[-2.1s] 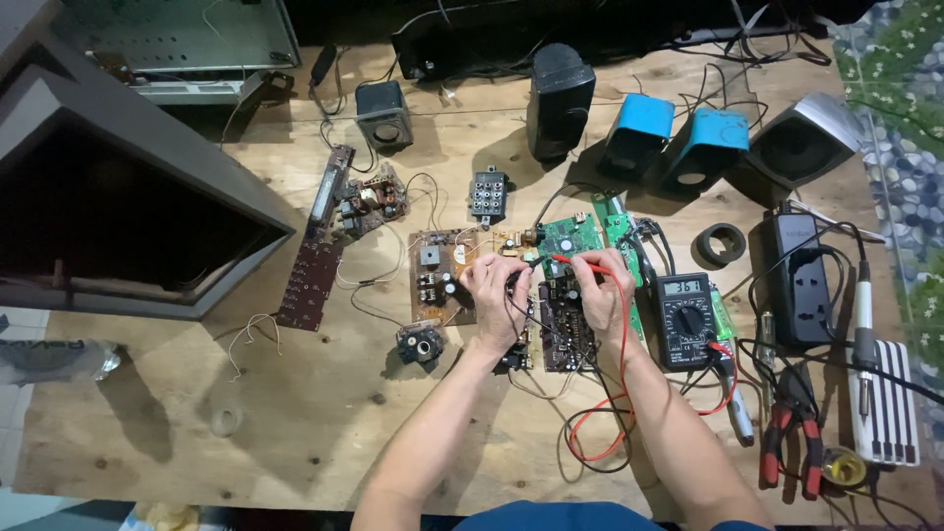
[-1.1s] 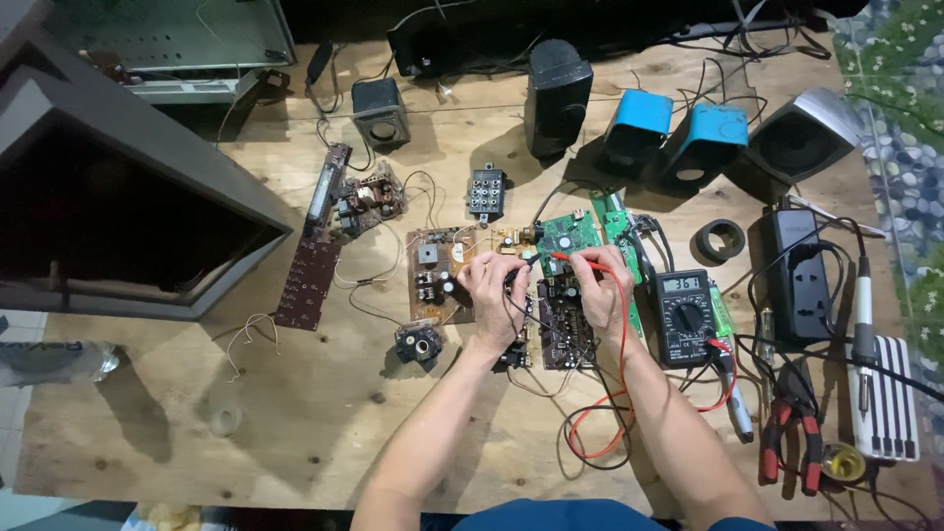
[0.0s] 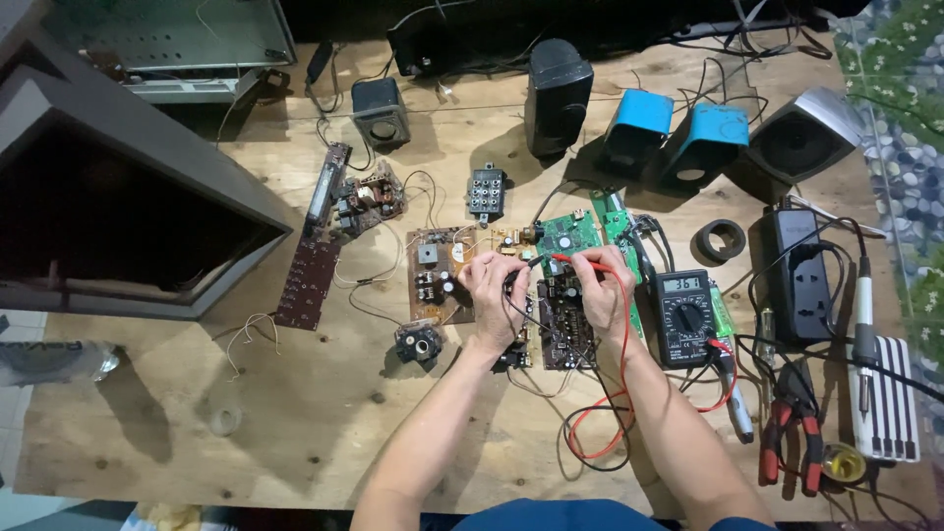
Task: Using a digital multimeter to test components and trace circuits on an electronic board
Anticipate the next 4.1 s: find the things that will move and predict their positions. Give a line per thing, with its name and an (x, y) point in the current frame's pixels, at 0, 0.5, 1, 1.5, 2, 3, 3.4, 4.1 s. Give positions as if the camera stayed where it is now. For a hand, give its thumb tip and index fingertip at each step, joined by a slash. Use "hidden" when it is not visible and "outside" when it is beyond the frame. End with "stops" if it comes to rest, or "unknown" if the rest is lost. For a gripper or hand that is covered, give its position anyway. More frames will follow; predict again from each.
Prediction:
red multimeter probe: (580, 263) (583, 262) (597, 256) (601, 261) (600, 263) (580, 262) stops
right hand: (575, 254)/(575, 259) (581, 253)/(579, 260) (597, 247)/(596, 255) (601, 249)/(600, 261) (601, 250)/(599, 265) (575, 253)/(576, 259) stops

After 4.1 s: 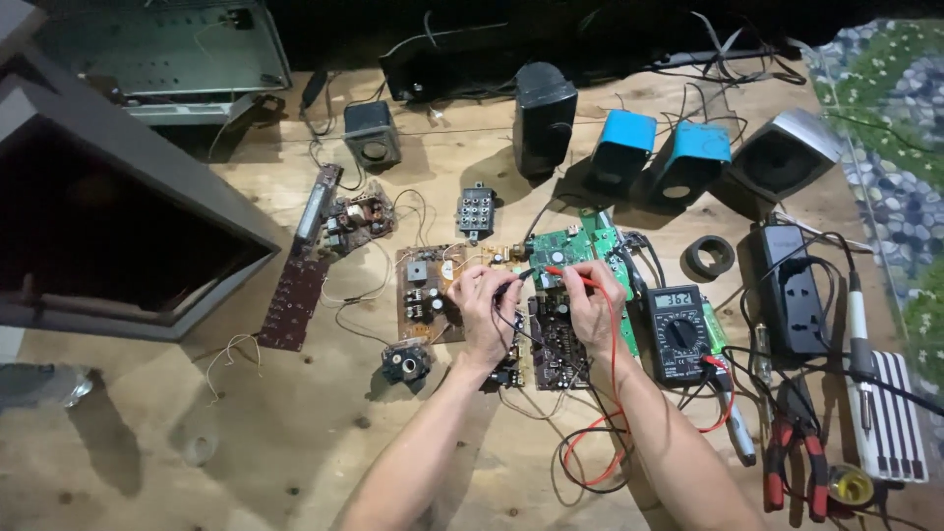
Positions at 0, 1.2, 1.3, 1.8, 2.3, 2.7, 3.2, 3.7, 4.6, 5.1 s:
red multimeter probe: (571, 276) (573, 274) (573, 274) (569, 272) (571, 273) (571, 271) (571, 271) (579, 269) (581, 281) (605, 293)
right hand: (567, 266)/(567, 276) (571, 264)/(571, 272) (569, 264)/(569, 272) (566, 263)/(566, 271) (569, 263)/(569, 270) (568, 262)/(569, 269) (569, 261)/(569, 269) (580, 259)/(578, 268) (585, 267)/(581, 281) (609, 279)/(607, 290)

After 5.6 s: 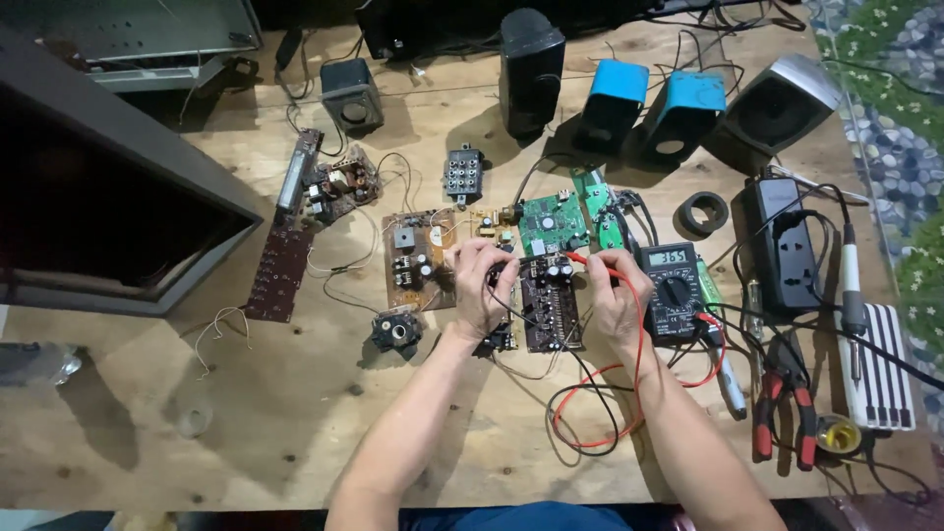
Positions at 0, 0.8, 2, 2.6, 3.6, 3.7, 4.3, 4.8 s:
red multimeter probe: (592, 264) (586, 260) (561, 238) stops
black multimeter probe: (503, 265) (502, 257) (501, 243) stops
left hand: (517, 260)/(511, 264) (507, 253)/(504, 258) (507, 242)/(505, 241) stops
right hand: (594, 255)/(591, 264) (586, 255)/(585, 258) (558, 245)/(556, 234) stops

